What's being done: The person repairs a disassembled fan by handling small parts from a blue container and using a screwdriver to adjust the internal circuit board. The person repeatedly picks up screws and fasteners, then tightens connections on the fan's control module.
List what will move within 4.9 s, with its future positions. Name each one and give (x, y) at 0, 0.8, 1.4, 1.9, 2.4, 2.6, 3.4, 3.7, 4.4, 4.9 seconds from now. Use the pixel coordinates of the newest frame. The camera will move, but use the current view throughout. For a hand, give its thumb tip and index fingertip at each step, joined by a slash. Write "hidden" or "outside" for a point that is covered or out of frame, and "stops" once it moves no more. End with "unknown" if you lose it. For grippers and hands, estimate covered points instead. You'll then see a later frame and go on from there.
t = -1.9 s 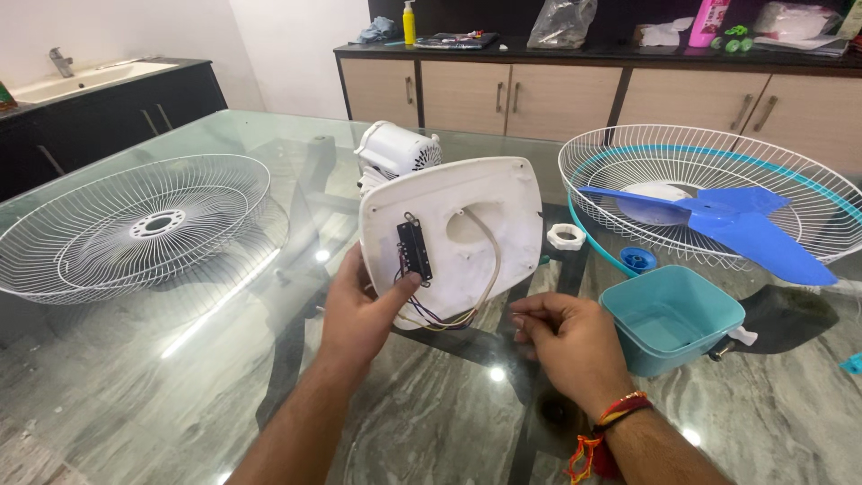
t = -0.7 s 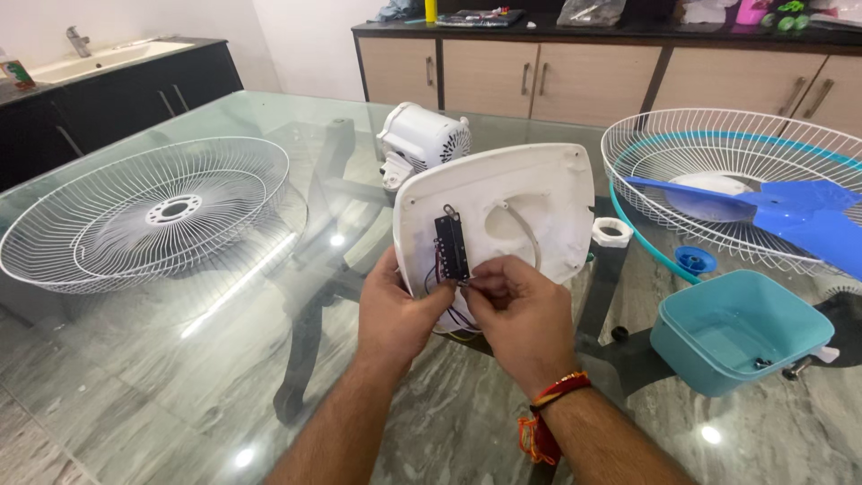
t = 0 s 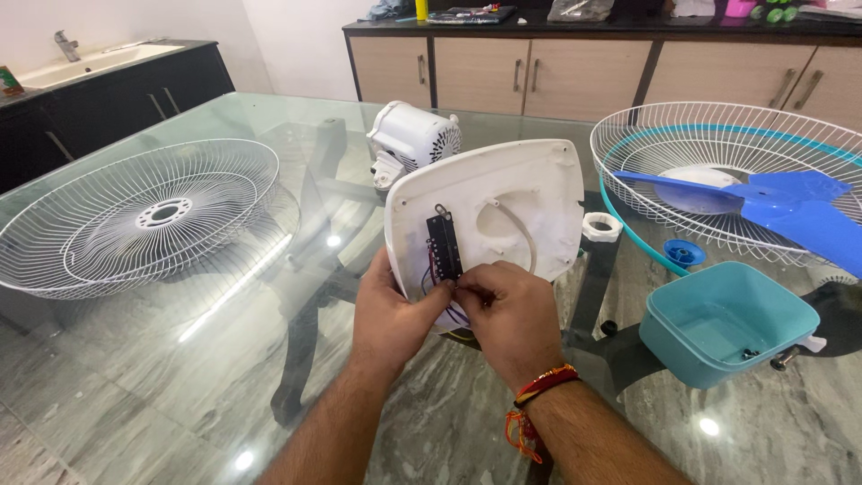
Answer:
white fan base with motor: (482, 224) (479, 222) (473, 225) (454, 225) (447, 227) (444, 223) stops
green-handled screwdriver: hidden hidden hidden hidden (557, 276) (549, 275) (499, 270) (468, 289) (464, 293) (465, 296)
small metal screw: (454, 284) (458, 284) (435, 283) (435, 283) (435, 283) (435, 283) (435, 283) hidden hidden hidden
left hand: (445, 287)/(430, 250) (446, 287)/(427, 246) (442, 285)/(419, 243) (423, 281)/(397, 235) (418, 283)/(393, 241) (415, 279)/(386, 240) stops
right hand: (463, 291)/(463, 283) (466, 294)/(462, 268) (565, 270)/(557, 243) (553, 280)/(550, 248) (567, 283)/(563, 268) (568, 275)/(570, 261) (491, 276)/(491, 261) (464, 299)/(468, 278) (463, 304)/(460, 285) (463, 307)/(460, 287)

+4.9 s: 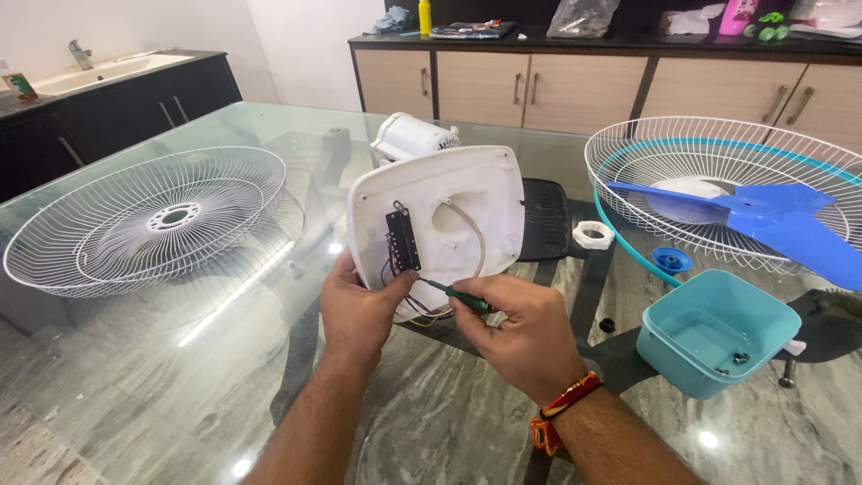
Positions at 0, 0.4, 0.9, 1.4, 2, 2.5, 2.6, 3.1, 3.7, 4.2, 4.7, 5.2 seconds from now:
green-handled screwdriver: (459, 295) (457, 298) (453, 291) (452, 289) (451, 289) (455, 282) (456, 285) (440, 291) (437, 283) (535, 268) (548, 271) (573, 300)
left hand: (412, 276)/(393, 247) (411, 272)/(392, 246) (402, 267)/(390, 246) (402, 268)/(385, 239) (408, 270)/(387, 245) (408, 274)/(387, 247) (408, 271)/(388, 245) (406, 270)/(386, 246) (407, 268)/(387, 241) (401, 262)/(388, 243) (400, 262)/(388, 240) (406, 245)/(321, 203)
right hand: (457, 306)/(455, 287) (455, 311)/(452, 289) (452, 295)/(468, 307) (450, 293)/(463, 292) (449, 299)/(461, 303) (453, 293)/(476, 292) (452, 294)/(470, 293) (455, 291)/(476, 323) (449, 290)/(464, 307) (540, 288)/(554, 272) (523, 282)/(535, 263) (721, 303)/(717, 290)

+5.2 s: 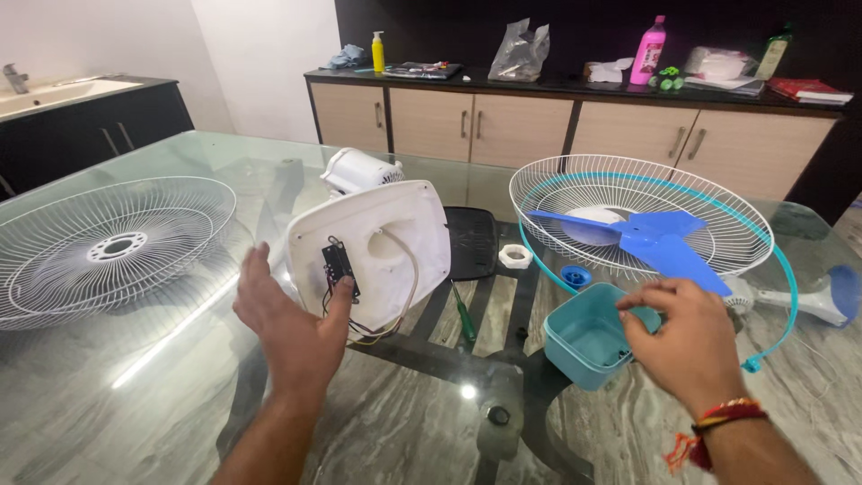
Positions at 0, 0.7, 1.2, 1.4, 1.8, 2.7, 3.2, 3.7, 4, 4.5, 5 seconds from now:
teal plastic container: (594, 334) (566, 341) (542, 347) (516, 354) (518, 355) (489, 341) (508, 336) (495, 333) (437, 290) (481, 311) (504, 349)
left hand: (346, 280)/(260, 244) (434, 336)/(441, 326) (426, 327)/(434, 317) (465, 325)/(469, 310) (498, 345)/(512, 324) (442, 310)/(461, 283) (460, 330)/(467, 293) (441, 316)/(451, 285) (375, 281)/(402, 282) (432, 314)/(426, 283) (460, 342)/(465, 299)
right hand: (626, 317)/(623, 306) (595, 320)/(598, 317) (581, 338)/(565, 309) (557, 340)/(546, 318) (553, 343)/(543, 319) (522, 372)/(529, 361) (509, 376)/(504, 369) (537, 364)/(531, 354) (592, 338)/(589, 331) (587, 341)/(579, 325) (533, 364)/(525, 341)

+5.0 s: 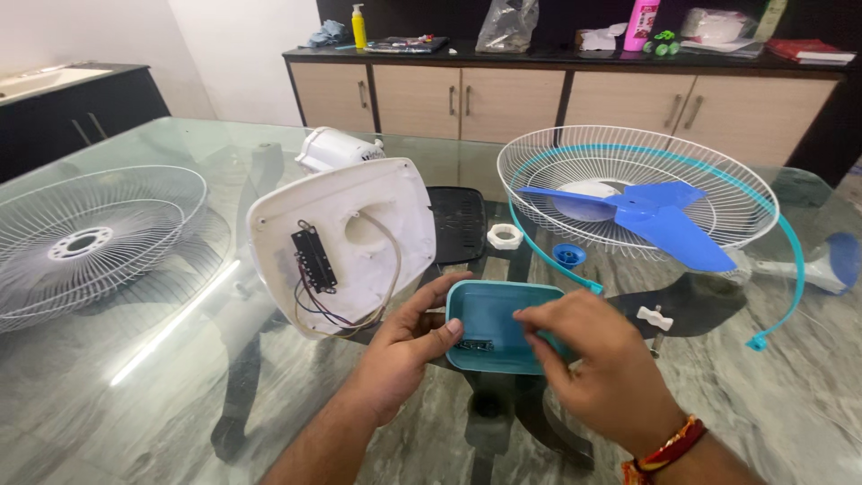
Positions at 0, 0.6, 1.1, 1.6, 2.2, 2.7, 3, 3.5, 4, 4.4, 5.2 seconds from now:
left hand: (458, 321)/(463, 277) (459, 322)/(467, 277) (467, 325)/(473, 278) (473, 330)/(475, 280) stops
right hand: (534, 342)/(525, 318) (512, 366)/(486, 307) (520, 368)/(496, 302) (542, 343)/(524, 300) (550, 346)/(514, 293) (520, 372)/(488, 315) (512, 361)/(483, 311) (480, 397)/(484, 304) (472, 397)/(481, 300) (467, 410)/(474, 310) (480, 395)/(482, 296)

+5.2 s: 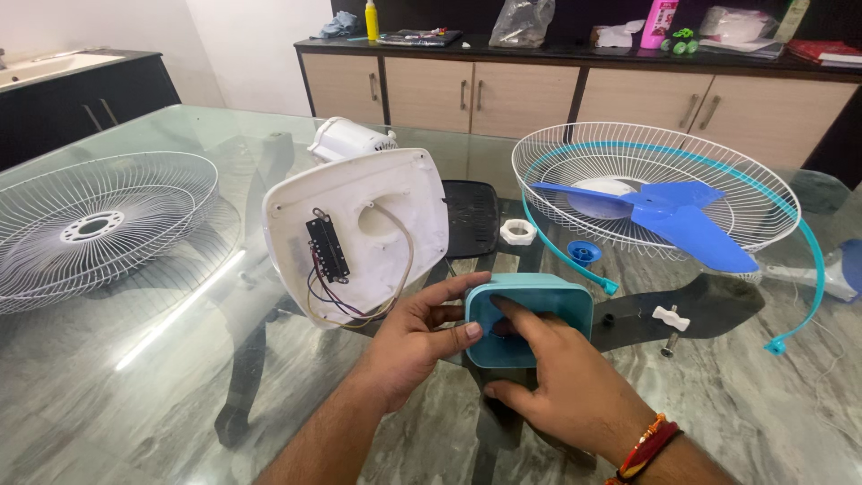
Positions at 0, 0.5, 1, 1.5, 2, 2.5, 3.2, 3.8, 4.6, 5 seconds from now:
right hand: (488, 392)/(492, 292) (488, 391)/(495, 299) (490, 389)/(494, 297) (488, 389)/(498, 300) (491, 392)/(501, 301) (491, 396)/(493, 295) (518, 363)/(527, 310) (529, 366)/(498, 338) (531, 360)/(515, 343) (533, 369)/(499, 350)

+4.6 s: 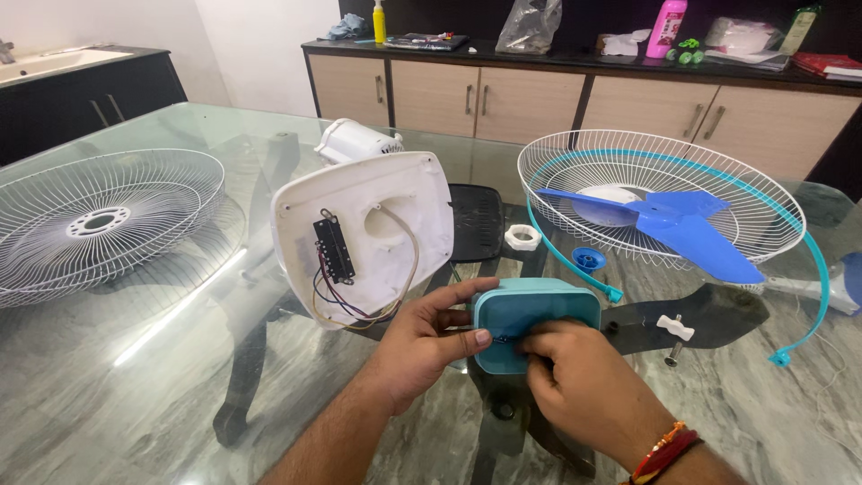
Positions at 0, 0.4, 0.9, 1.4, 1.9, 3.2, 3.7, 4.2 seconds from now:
right hand: (533, 364)/(517, 346) (534, 373)/(501, 354) (552, 355)/(519, 324) (591, 379)/(559, 335) (546, 375)/(530, 328) (512, 395)/(506, 323) (503, 393)/(505, 335) (538, 369)/(519, 341)

